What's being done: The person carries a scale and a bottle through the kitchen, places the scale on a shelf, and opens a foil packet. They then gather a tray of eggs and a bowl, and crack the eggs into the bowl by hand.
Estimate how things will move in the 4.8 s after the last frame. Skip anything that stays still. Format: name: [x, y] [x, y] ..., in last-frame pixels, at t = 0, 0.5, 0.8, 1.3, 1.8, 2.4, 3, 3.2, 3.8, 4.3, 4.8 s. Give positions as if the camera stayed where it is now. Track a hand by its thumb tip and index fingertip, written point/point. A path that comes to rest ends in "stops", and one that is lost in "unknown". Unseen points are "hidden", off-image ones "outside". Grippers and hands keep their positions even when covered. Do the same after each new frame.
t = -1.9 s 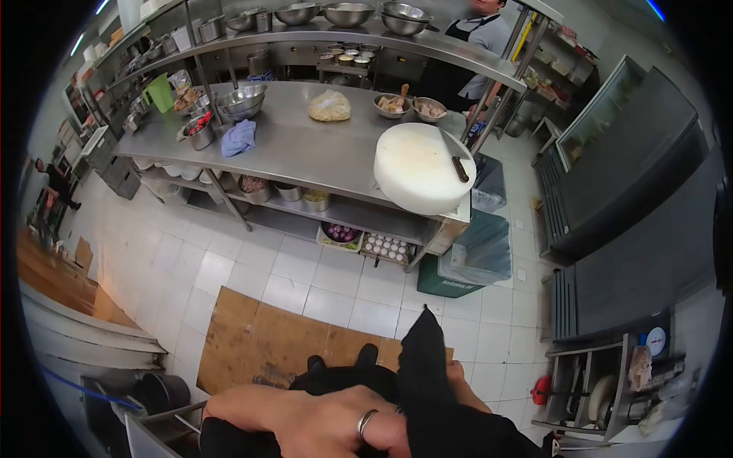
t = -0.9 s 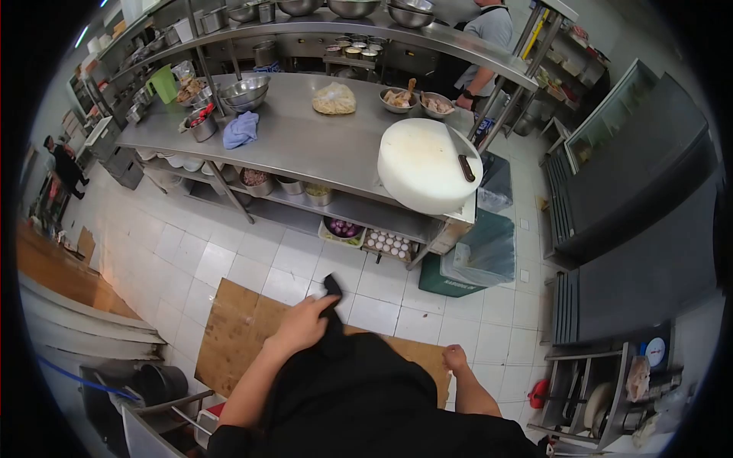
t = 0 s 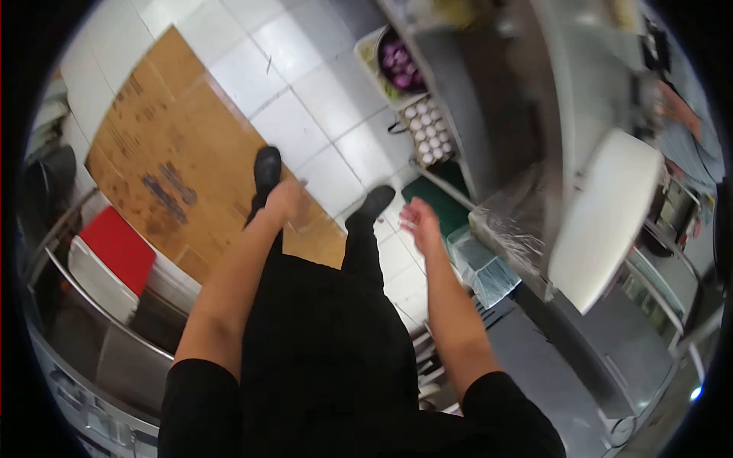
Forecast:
cardboard tray of eggs: [428, 131] [428, 131] [437, 128] [424, 144] [413, 153] [376, 206] [504, 269] [483, 258] [477, 245] [481, 236] [481, 236]
black plastic string: [396, 128] [396, 128] [392, 129] [384, 130] [375, 112] [324, 157] outside [409, 444] [382, 285] [291, 182] [132, 99]
cleaver with dark handle: outside outside outside outside outside outside outside outside [503, 380] [495, 298] [495, 298]
white egg: hidden hidden hidden hidden hidden hidden [386, 361] [376, 314] [386, 289] stops
left hand: [307, 196]/[306, 183] [398, 129]/[396, 130] [410, 116]/[406, 116] [401, 124]/[403, 133] [383, 132]/[390, 136] [307, 240]/[325, 224] [327, 404]/[388, 349] [317, 364]/[394, 329] [357, 301]/[379, 283] [274, 186]/[272, 163] [110, 64]/[122, 66]
right hand: [413, 200]/[411, 196] [447, 149]/[442, 157] [452, 150]/[435, 149] [431, 170]/[418, 161] [430, 180]/[416, 170] [430, 233]/[405, 222] [538, 321]/[507, 281] [527, 351]/[499, 295] [483, 348]/[495, 337] [359, 351]/[364, 346] [302, 348]/[310, 338]

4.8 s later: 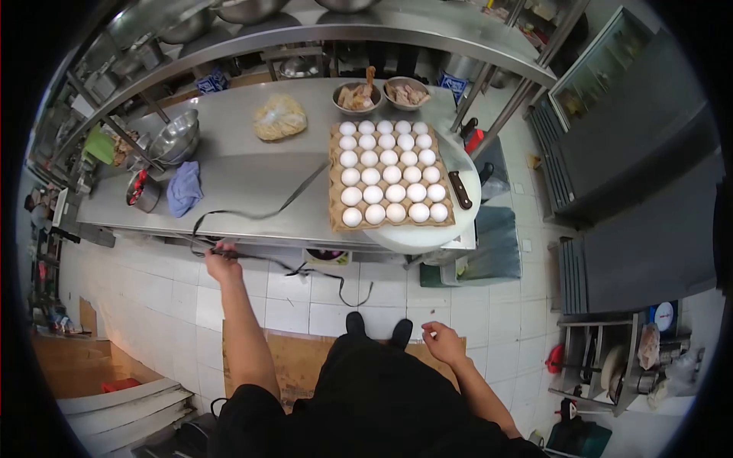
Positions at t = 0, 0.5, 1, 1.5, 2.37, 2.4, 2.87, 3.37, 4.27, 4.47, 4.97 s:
black plastic string: [235, 252] [254, 307] [555, 302] [576, 206] hidden hidden hidden hidden hidden hidden hidden
left hand: [212, 246]/[220, 243] [212, 262]/[221, 282] [521, 307]/[527, 293] [589, 172]/[582, 166] [587, 283]/[589, 273] [591, 288]/[594, 279] [597, 352]/[594, 344] [607, 362]/[604, 357] [636, 408]/[635, 406] [631, 410]/[631, 408] [624, 401]/[625, 395]
right hand: [423, 330]/[423, 323] [367, 342]/[372, 341] [584, 302]/[576, 299] [603, 364]/[598, 363] [611, 370]/[605, 373] [609, 373]/[604, 376] [605, 416]/[601, 417] [615, 413]/[611, 414] [628, 393]/[623, 395] [626, 397]/[622, 399] [624, 403]/[619, 404]

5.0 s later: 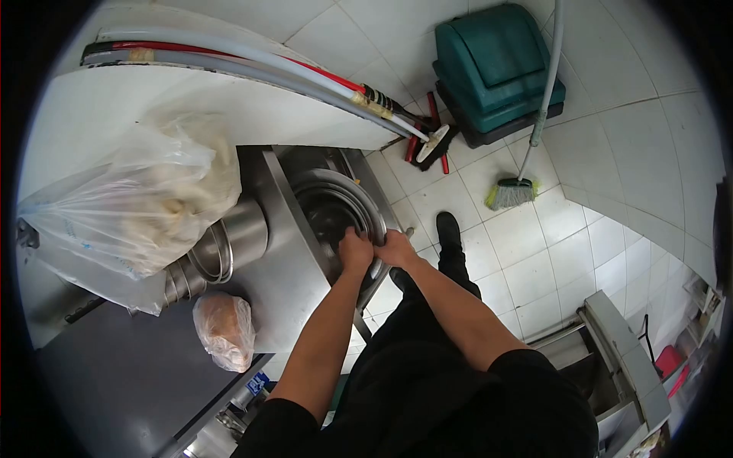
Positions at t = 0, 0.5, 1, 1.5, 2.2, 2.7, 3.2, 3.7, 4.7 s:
stack of nested steel basins: [341, 212] [341, 204] [368, 219] [398, 233] hidden hidden hidden hidden hidden
perforated steel colander: [332, 229] [342, 227] [284, 325] [275, 330] [308, 361] [389, 254] hidden hidden hidden
left hand: [365, 229]/[350, 224] [373, 260]/[366, 254] [306, 371]/[306, 364] [294, 372]/[290, 368] [332, 405]/[321, 399] [389, 333]/[389, 315] [372, 381]/[367, 370] [463, 391]/[462, 387] [476, 406]/[473, 396]
right hand: [371, 243]/[383, 240] [375, 241]/[381, 210] [412, 229]/[408, 216] [454, 260]/[453, 245] [326, 241]/[328, 236] [397, 253]/[387, 228] [308, 210]/[313, 209] [416, 248]/[415, 241] [435, 398]/[431, 389]

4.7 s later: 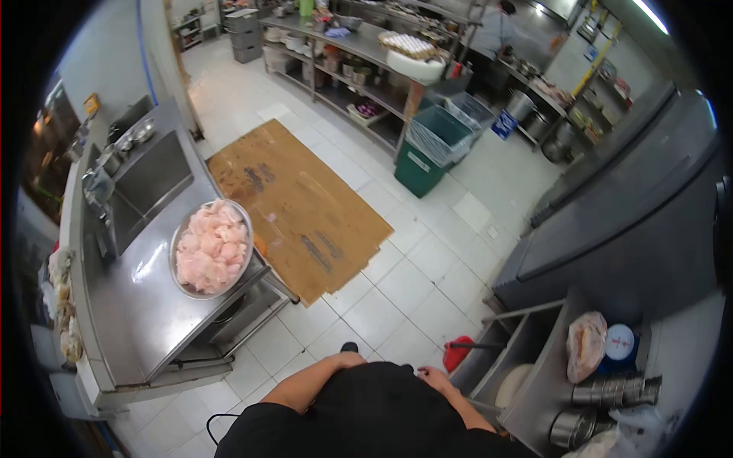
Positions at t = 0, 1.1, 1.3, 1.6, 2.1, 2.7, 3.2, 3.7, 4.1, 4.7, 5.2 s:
rectangular steel tray: hidden hidden hidden [491, 371] [491, 371] hidden hidden hidden [499, 344] [481, 327] [485, 325]
steel mixing bowl: hidden hidden hidden hidden [481, 347] hidden hidden hidden [493, 370] [484, 363] [465, 357]
left hand: [364, 369]/[367, 367] [371, 338]/[368, 334] [379, 362]/[375, 356] [370, 370]/[365, 363] [379, 360]/[378, 356] [440, 326]/[442, 322] [437, 322]/[440, 317] [437, 329]/[439, 326] [440, 335]/[444, 332] [464, 312]/[457, 305] [477, 316]/[478, 315]
right hand: [417, 372]/[419, 367] [440, 410]/[440, 409] [435, 395]/[435, 395] [406, 389]/[417, 387] [420, 378]/[426, 374] [482, 369]/[482, 371] [494, 384]/[495, 384] [494, 385]/[495, 386] [490, 383]/[494, 383] [471, 377]/[473, 378] [455, 376]/[456, 375]

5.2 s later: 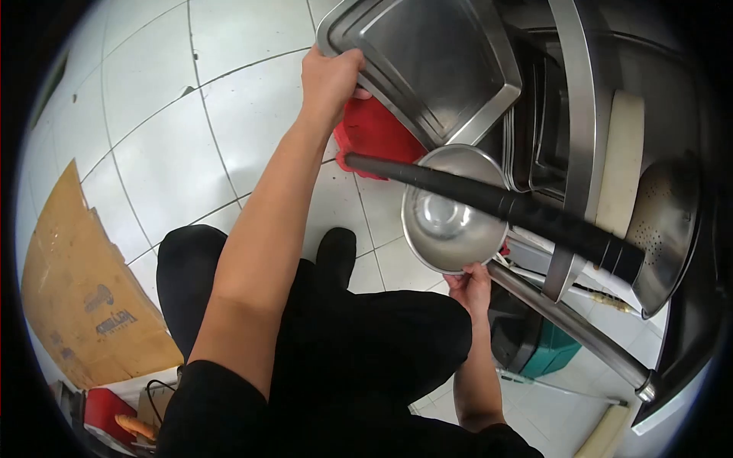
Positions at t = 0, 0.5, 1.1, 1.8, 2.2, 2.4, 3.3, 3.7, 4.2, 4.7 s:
rectangular steel tray: [424, 63] [443, 71] outside [504, 56] [522, 99] [524, 74] hidden hidden hidden hidden
steel mixing bowl: [455, 210] [461, 202] [499, 183] [499, 183] [499, 183] [499, 183] [498, 132] [379, 8] [172, 70] hidden
left hand: [361, 56]/[355, 47] [400, 32]/[391, 23] outside outside/[408, 2] [485, 38]/[479, 47] [537, 48]/[530, 57] [455, 102]/[441, 107] [297, 42]/[294, 66] [149, 178]/[160, 172] unknown
right hand: [465, 261]/[463, 247] [458, 246]/[454, 235] [525, 180]/[527, 181] [514, 162]/[512, 163] [528, 180]/[520, 177] [532, 185]/[524, 180] [541, 162]/[534, 161] [520, 125]/[520, 130] [450, 247]/[459, 231] unknown

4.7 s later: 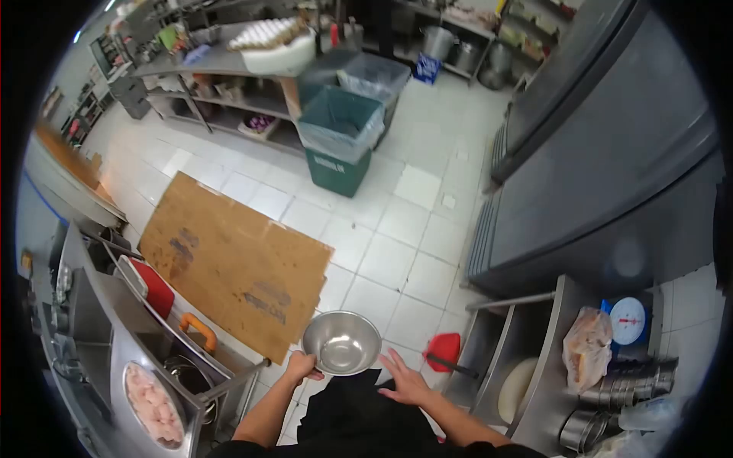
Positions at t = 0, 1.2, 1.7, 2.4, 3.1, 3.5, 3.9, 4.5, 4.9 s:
cleaver with dark handle: hidden [290, 36] [290, 36] [299, 27] [302, 24] [280, 9] hidden hidden hidden
steel mixing bowl: [341, 342] [321, 111] [214, 64] [186, 77] [216, 36] [246, 12] [277, 21] [290, 27] [272, 10]
white egg: hidden hidden [242, 43] [242, 43] [242, 45] [243, 46] [243, 47] [243, 64] [240, 49]
left hand: [314, 353]/[315, 359] [192, 284]/[193, 289] [190, 93]/[198, 104] [174, 88]/[179, 90] [197, 44]/[201, 44] [229, 18]/[235, 18] [251, 12]/[250, 13] [241, 28]/[249, 37] [231, 30]/[234, 31]
right hand: [382, 385]/[383, 358] [349, 110]/[337, 117] [216, 81]/[232, 72] [290, 35]/[301, 32] [308, 15]/[316, 22] outside/[296, 8] [284, 20]/[292, 19] [290, 25]/[301, 29] [224, 32]/[229, 26]

